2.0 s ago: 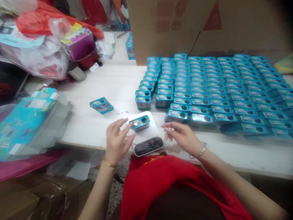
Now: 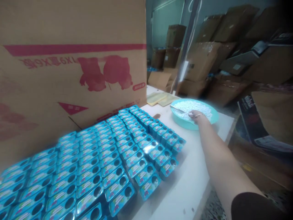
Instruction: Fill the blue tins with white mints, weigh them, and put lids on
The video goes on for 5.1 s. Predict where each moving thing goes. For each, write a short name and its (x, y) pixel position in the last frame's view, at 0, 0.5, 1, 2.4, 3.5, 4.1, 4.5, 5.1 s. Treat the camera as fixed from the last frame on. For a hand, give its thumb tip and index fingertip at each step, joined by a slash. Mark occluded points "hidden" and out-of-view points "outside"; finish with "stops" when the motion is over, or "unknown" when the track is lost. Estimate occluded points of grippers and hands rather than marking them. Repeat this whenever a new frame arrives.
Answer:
handful of white mints: hidden (189, 110) outside hidden hidden hidden hidden hidden

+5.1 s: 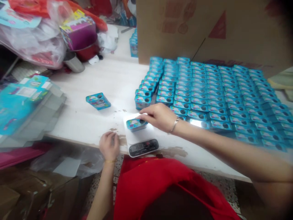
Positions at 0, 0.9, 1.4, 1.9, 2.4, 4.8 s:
blue mint tin: (136, 124) (140, 124) (162, 106) stops
blue mint tin: (98, 101) (98, 101) (98, 101) (114, 108) (134, 117) hidden
left hand: (116, 136)/(116, 134) (137, 127)/(134, 112) (161, 110)/(162, 102) (121, 99)/(111, 80) (138, 122)/(136, 113) unknown
right hand: (138, 116)/(141, 118) (186, 144)/(185, 151) (186, 143)/(184, 149) (184, 144)/(182, 149) (184, 143)/(181, 148) unknown

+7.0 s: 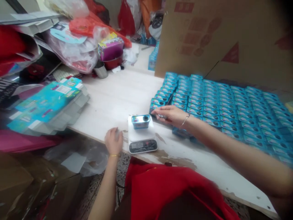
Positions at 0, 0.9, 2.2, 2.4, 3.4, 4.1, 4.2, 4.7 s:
blue mint tin: (141, 121) (141, 121) (141, 121) (141, 120) (148, 121) (141, 122) stops
handful of white mints: (159, 116) hidden (162, 124) (160, 130) (183, 159) (182, 158) (181, 158) (178, 160)
left hand: (121, 132)/(118, 129) (121, 132)/(119, 129) (122, 129)/(119, 124) (144, 122)/(141, 117) (151, 125)/(152, 118) (145, 126)/(143, 119) (143, 126)/(141, 114) (128, 117)/(127, 112)
right hand: (154, 112)/(153, 114) (142, 113)/(142, 117) (157, 123)/(155, 124) (157, 123)/(155, 127) (180, 149)/(175, 154) (179, 149)/(175, 153) (178, 149)/(174, 153) (174, 153)/(171, 152)

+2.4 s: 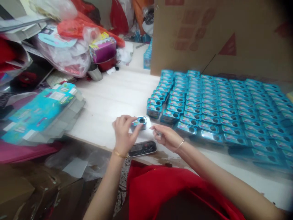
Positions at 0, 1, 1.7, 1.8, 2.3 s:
blue mint tin: (138, 123) (145, 123) (138, 125) stops
handful of white mints: (157, 133) (183, 160) (182, 159) (181, 159) (178, 161)
left hand: (140, 125)/(136, 121) (148, 127)/(149, 120) (141, 129)/(139, 121) (140, 129)/(137, 117) (123, 121)/(122, 116)
right hand: (154, 126)/(152, 129) (179, 150)/(175, 155) (179, 150)/(174, 154) (177, 150)/(174, 154) (174, 154)/(171, 153)

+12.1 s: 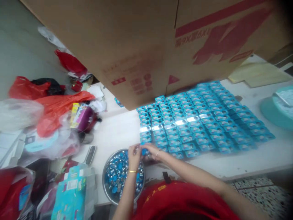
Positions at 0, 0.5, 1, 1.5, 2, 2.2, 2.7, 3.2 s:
handful of blue lids: (145, 152) (148, 138) (153, 121) (154, 116) (154, 115) (154, 115) (155, 115) (153, 118)
small round blue lid: hidden hidden hidden hidden (148, 111) (145, 105) stops
left hand: (140, 147)/(140, 144) (146, 129)/(146, 130) (142, 106)/(141, 107) (144, 107)/(140, 108) (147, 112)/(146, 112) (145, 109)/(145, 109) (147, 110)/(144, 111) (146, 113)/(146, 114)
right hand: (139, 145)/(139, 147) (143, 133)/(142, 135) (150, 115)/(148, 117) (153, 109)/(152, 112) (153, 109)/(153, 113) (155, 109)/(153, 112) (156, 109)/(155, 112) (154, 112)/(153, 115)

